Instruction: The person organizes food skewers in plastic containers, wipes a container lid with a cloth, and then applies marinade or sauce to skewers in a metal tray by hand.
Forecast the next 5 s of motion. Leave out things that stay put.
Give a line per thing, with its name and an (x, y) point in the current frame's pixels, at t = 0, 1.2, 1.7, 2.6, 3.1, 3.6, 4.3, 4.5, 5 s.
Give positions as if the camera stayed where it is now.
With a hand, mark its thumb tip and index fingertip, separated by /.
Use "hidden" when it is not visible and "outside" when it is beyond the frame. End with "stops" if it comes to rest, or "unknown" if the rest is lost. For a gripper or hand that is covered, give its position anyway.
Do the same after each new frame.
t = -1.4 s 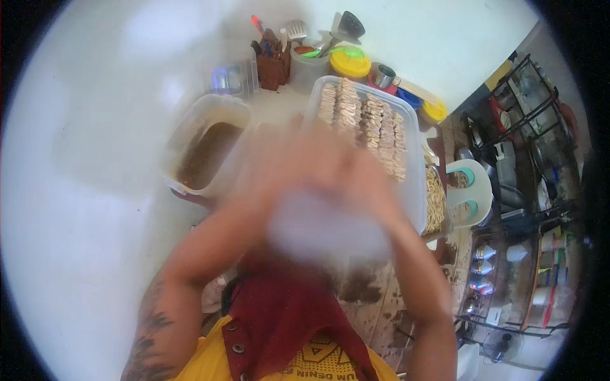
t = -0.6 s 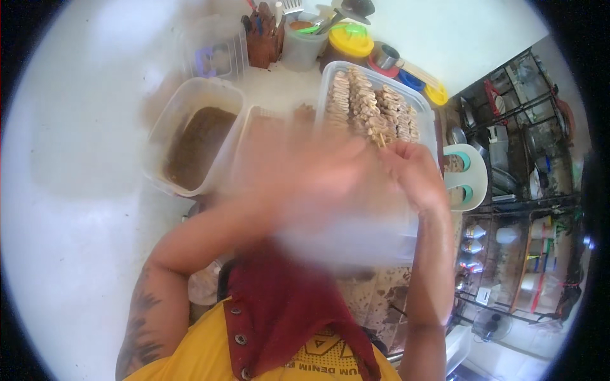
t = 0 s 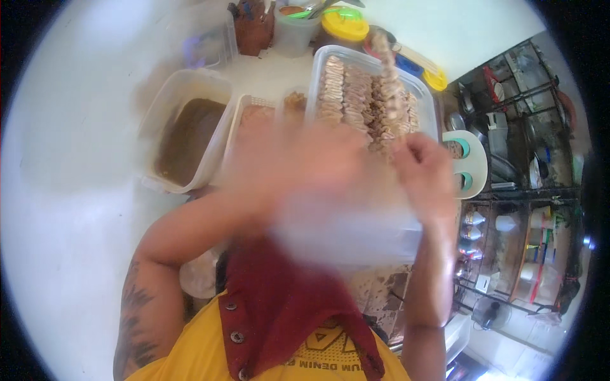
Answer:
meat skewer: (390, 86) (392, 101) (370, 103) (375, 104) (382, 110) (432, 121) (412, 132) stops
left hand: (340, 168)/(345, 158) (350, 125)/(357, 104) (356, 101)/(367, 78) (357, 177)/(345, 176) (361, 186)/(359, 187) (362, 188)/(362, 188) (372, 169)/(360, 177) (356, 142)/(333, 145) (390, 95)/(389, 68)
right hand: (395, 142)/(397, 155) (386, 166)/(391, 177) (365, 164)/(363, 167) (379, 159)/(377, 169) (397, 153)/(393, 164) (431, 177)/(433, 178) (439, 213)/(440, 208) (442, 246)/(442, 241) (432, 264)/(432, 260)

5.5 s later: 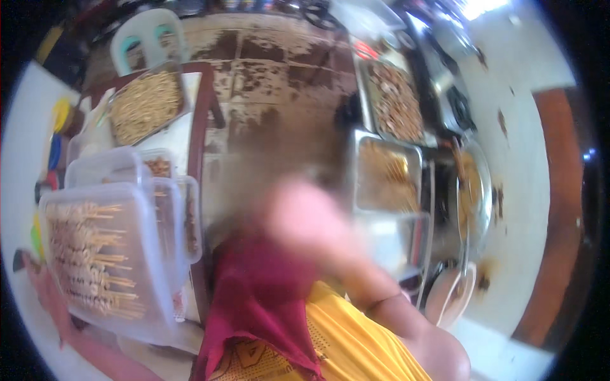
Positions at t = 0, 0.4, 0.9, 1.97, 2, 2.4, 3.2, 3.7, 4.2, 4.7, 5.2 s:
empty clear plastic container: (391, 246) (391, 246) (391, 246) (392, 248) (396, 249) (391, 253) (412, 78) outside outside outside outside
left hand: (46, 266)/(36, 255) (35, 301)/(24, 289) (80, 327)/(73, 322) (294, 226)/(291, 191) (298, 210)/(294, 182) (296, 158)/(296, 150) (317, 79)/(322, 78) (306, 18)/(310, 27) outside outside outside/(240, 2)
right hand: (267, 221)/(279, 216) (294, 261)/(303, 256) (291, 247)/(297, 240) (385, 267)/(389, 275) (382, 272)/(388, 277) (342, 277)/(350, 273) (424, 122)/(418, 110) outside outside outside outside

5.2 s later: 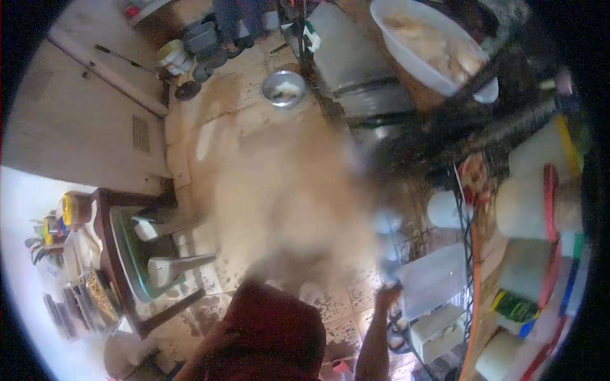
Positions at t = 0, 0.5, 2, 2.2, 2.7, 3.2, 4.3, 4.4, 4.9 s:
empty clear plastic container: (434, 281) (387, 243) hidden hidden hidden hidden hidden hidden hidden
large clear plastic lid: hidden hidden hidden hidden (315, 225) (289, 169) (62, 268) (65, 295) (111, 378)
dark red and black cloth: (474, 178) hidden hidden hidden hidden (456, 195) (64, 315) (79, 325) hidden
left hand: (238, 338)/(239, 326) (228, 276)/(227, 269) (171, 122)/(180, 115) (236, 130)/(254, 122) (299, 237)/(308, 228) (237, 169)/(248, 165) (100, 328)/(85, 292) (100, 346)/(88, 311) outside
right hand: (386, 283)/(395, 282) (349, 106)/(351, 105) (268, 150)/(284, 151) (331, 182)/(323, 200) (335, 254)/(322, 253) (417, 204)/(439, 204) (51, 281)/(48, 271) (74, 302)/(68, 270) outside

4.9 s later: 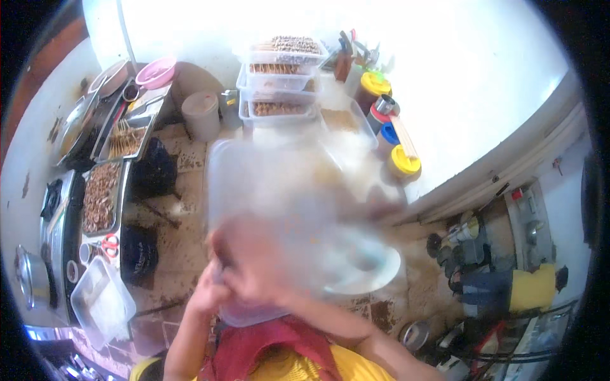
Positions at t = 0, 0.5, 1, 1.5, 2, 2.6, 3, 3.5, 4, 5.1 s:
large clear plastic lid: (262, 229) (220, 171) (208, 152) (191, 153) (161, 175) (175, 148) (185, 107) (166, 144) (154, 124) (178, 114)
dark red and black cloth: (225, 248) (178, 74) (188, 94) (224, 99) (229, 189) (228, 144) (185, 163) (166, 163) (138, 160) (168, 164)
left hand: (231, 294)/(234, 252) (185, 236)/(197, 211) (163, 156)/(170, 137) (151, 162)/(160, 145) (125, 194)/(126, 174) (122, 168)/(125, 161) (165, 161)/(169, 162) (158, 189)/(152, 173) (146, 185)/(139, 162) (145, 195)/(150, 202)
right hand: (234, 262)/(243, 222) (185, 94)/(183, 72) (192, 109)/(194, 108) (219, 108)/(221, 112) (220, 194)/(221, 190) (216, 150)/(219, 150) (185, 163)/(194, 159) (170, 156)/(174, 141) (142, 167)/(135, 146) (213, 117)/(205, 116)

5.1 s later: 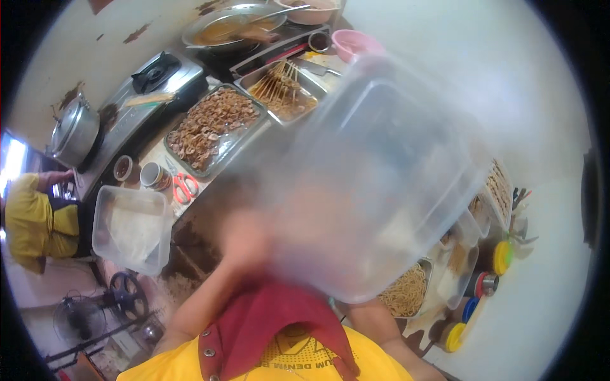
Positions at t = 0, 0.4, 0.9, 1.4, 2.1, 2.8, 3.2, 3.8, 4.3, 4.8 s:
clear plastic container of pale skewers: (496, 190) (496, 190) (496, 190) (496, 190) (496, 190) (496, 190) (496, 190) (496, 190) (483, 173) (480, 189)
large clear plastic lid: (376, 176) (326, 163) (335, 182) (321, 174) (299, 195) (407, 89) (479, 153) (483, 169) (485, 173) (481, 190)
dark red and black cloth: (319, 214) (288, 214) (294, 203) (254, 171) (395, 174) (382, 215) (378, 227) hidden hidden hidden
left hand: (270, 230)/(268, 231) (286, 244)/(285, 206) (271, 246)/(276, 210) (255, 228)/(269, 207) (206, 173)/(212, 168) (345, 91)/(348, 85) (459, 100)/(460, 102) (475, 123)/(475, 128) (477, 129)/(477, 136) (485, 154)/(483, 159)
right hand: (406, 229)/(398, 210) (321, 206)/(335, 177) (289, 190)/(292, 162) (256, 189)/(257, 167) (386, 197)/(387, 190) (366, 198)/(383, 194) (371, 228)/(386, 233) (432, 259)/(427, 264) (489, 218)/(497, 233) (487, 222)/(482, 235)

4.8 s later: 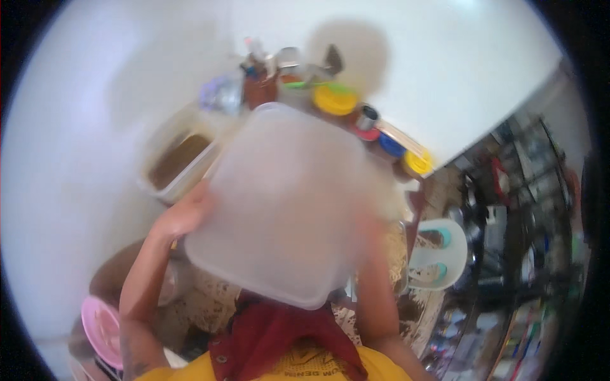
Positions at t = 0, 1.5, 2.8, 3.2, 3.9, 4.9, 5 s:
clear plastic container of pale skewers: (284, 208) (193, 182) (136, 253) (136, 247) (141, 208) (160, 155) (159, 156)
large clear plastic lid: (284, 203) (189, 168) (134, 251) (133, 245) (141, 206) (161, 152) (160, 154)
small clear ribbed plastic lid: (221, 93) hidden (192, 79) (201, 90) hidden hidden hidden
left hand: (218, 197)/(215, 182) (115, 246)/(137, 223) (114, 306)/(120, 296) (114, 311)/(118, 299) (113, 267)/(118, 255) (123, 187)/(134, 187) (117, 193)/(128, 198)
right hand: (337, 193)/(344, 189) (275, 67)/(265, 69) (202, 57)/(204, 52) (219, 50)/(218, 49) (177, 120)/(185, 113) (290, 175)/(297, 169) (321, 213)/(327, 204)

